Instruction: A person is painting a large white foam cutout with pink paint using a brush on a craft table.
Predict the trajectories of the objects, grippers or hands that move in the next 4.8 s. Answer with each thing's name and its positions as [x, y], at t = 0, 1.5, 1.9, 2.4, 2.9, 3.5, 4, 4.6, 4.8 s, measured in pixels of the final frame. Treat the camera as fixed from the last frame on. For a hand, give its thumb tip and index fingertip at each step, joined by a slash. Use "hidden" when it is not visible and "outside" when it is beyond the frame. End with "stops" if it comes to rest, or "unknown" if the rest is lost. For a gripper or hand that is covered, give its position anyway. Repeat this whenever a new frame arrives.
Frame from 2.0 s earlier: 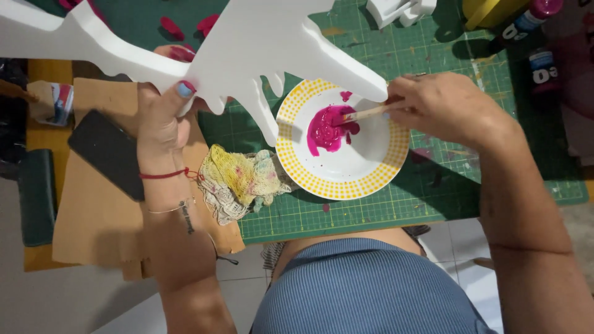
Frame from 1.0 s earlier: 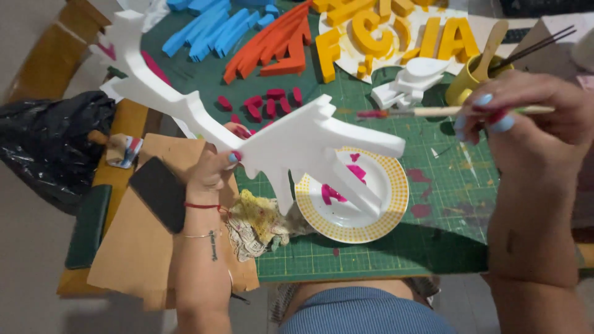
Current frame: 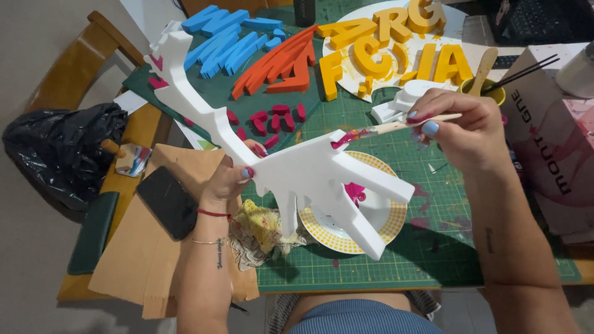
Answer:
large white foam cutout: [276, 172] [281, 173] [281, 173] [279, 172] [277, 175] [278, 176] [277, 159] stops
flat paintbrush with pale wooden handle: [399, 126] [422, 127] [426, 132] [425, 139] [425, 126] [411, 136] [452, 118] [431, 136] [423, 135]
left hand: [253, 170]/[261, 153] [258, 171]/[264, 155] [257, 171]/[263, 155] [256, 172]/[263, 155] [253, 173]/[261, 158] [256, 175]/[262, 160] [255, 161]/[258, 146] stops
right hand: [423, 125]/[413, 118] [444, 129]/[438, 124] [450, 132]/[443, 128] [452, 138]/[443, 135] [460, 120]/[442, 117] [441, 123]/[431, 128] [490, 118]/[484, 111] [466, 153]/[458, 137] [459, 150]/[442, 139]

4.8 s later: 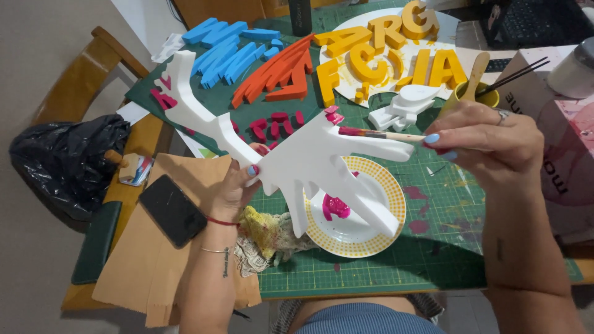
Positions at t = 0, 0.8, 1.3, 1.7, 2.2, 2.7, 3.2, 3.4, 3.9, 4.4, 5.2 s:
flat paintbrush with pale wooden handle: [413, 138] [401, 121] [407, 120] [408, 120] [376, 182] [371, 181] [381, 177] [417, 143] [405, 136] [394, 140] [411, 136]
right hand: [448, 151]/[432, 141] [437, 132]/[426, 120] [439, 127]/[426, 115] [441, 125]/[429, 112] [373, 185]/[365, 186] [365, 190]/[358, 187] [397, 177]/[392, 185] [437, 145]/[429, 138] [441, 148]/[429, 134] [428, 146]/[418, 141] [447, 144]/[439, 135]

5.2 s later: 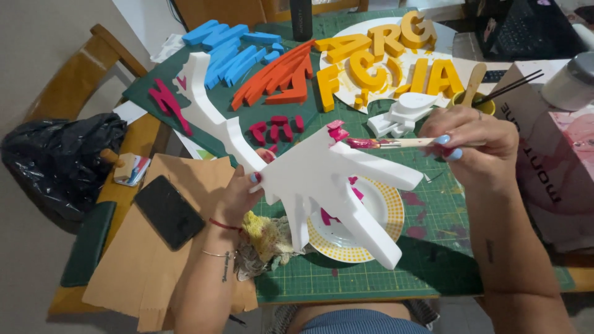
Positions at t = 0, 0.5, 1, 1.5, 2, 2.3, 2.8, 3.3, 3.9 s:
flat paintbrush with pale wooden handle: [415, 143] [394, 142] [397, 130] [413, 137] [419, 152] [414, 158] [425, 167] [428, 174] [410, 156]
right hand: [450, 152]/[443, 142] [419, 153]/[409, 144] [423, 146]/[413, 132] [447, 148]/[436, 139] [452, 157]/[437, 155] [442, 168]/[421, 163] [459, 181]/[437, 175] [452, 187]/[432, 177] [428, 174]/[411, 161]

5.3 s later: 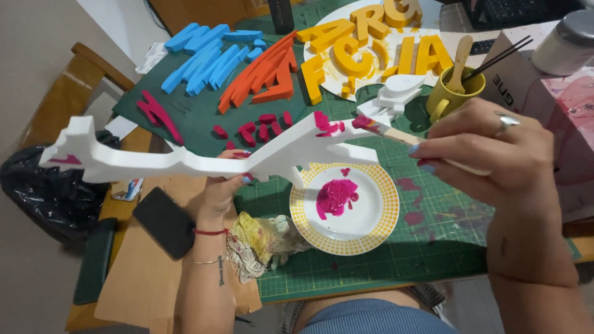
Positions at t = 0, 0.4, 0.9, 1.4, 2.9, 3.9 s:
flat paintbrush with pale wooden handle: [413, 142] [410, 146] [416, 131] [408, 139] [445, 134] [397, 141]
right hand: [426, 156]/[417, 151] [423, 154]/[412, 153] [428, 131]/[430, 132] [418, 141]/[412, 141] [459, 136]/[448, 137] [407, 147]/[401, 143]

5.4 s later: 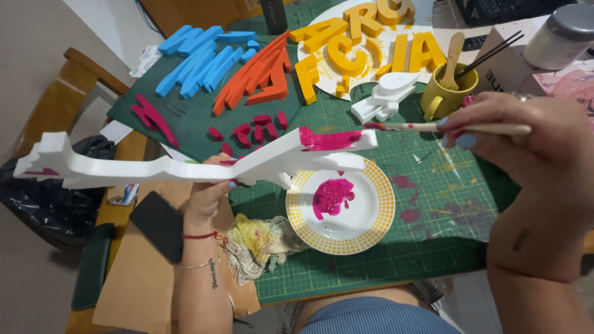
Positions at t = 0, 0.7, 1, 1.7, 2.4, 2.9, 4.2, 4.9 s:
flat paintbrush with pale wooden handle: [441, 128] [404, 157] [402, 153] [396, 151] [412, 148] [385, 161] [433, 126] [415, 132]
right hand: [463, 132]/[447, 127] [408, 169]/[402, 162] [410, 167]/[402, 159] [395, 166]/[391, 157] [414, 157]/[407, 147] [402, 161]/[385, 163] [466, 126]/[451, 126] [448, 136]/[434, 130]

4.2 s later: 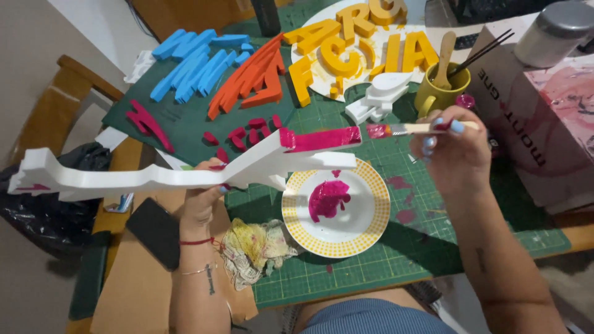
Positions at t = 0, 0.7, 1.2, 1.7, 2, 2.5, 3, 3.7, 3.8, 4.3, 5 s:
large white foam cutout: [243, 171] [240, 166] [246, 166] [248, 164] [242, 163] [246, 168] [241, 163] [251, 168] [247, 166] [244, 160] [240, 154]
flat paintbrush with pale wooden handle: [422, 128] [406, 134] [394, 135] [399, 136] [404, 131] [393, 149] [400, 144] [399, 143] [400, 141] [410, 136] [396, 115]
left hand: [225, 185]/[221, 166] [229, 180]/[216, 168] [234, 180]/[225, 167] [234, 179]/[226, 163] [232, 175]/[224, 157] [233, 175]/[231, 158] [224, 174]/[228, 155] [231, 176]/[238, 158] [227, 173]/[236, 156] [224, 171]/[228, 156] [221, 168]/[226, 153]
right hand: [454, 127]/[440, 128] [438, 138]/[424, 131] [424, 140]/[412, 133] [427, 144]/[415, 135] [435, 140]/[423, 129] [417, 160]/[406, 151] [422, 156]/[415, 148] [421, 155]/[411, 149] [425, 154]/[416, 147] [436, 146]/[427, 136] [421, 130]/[421, 113]

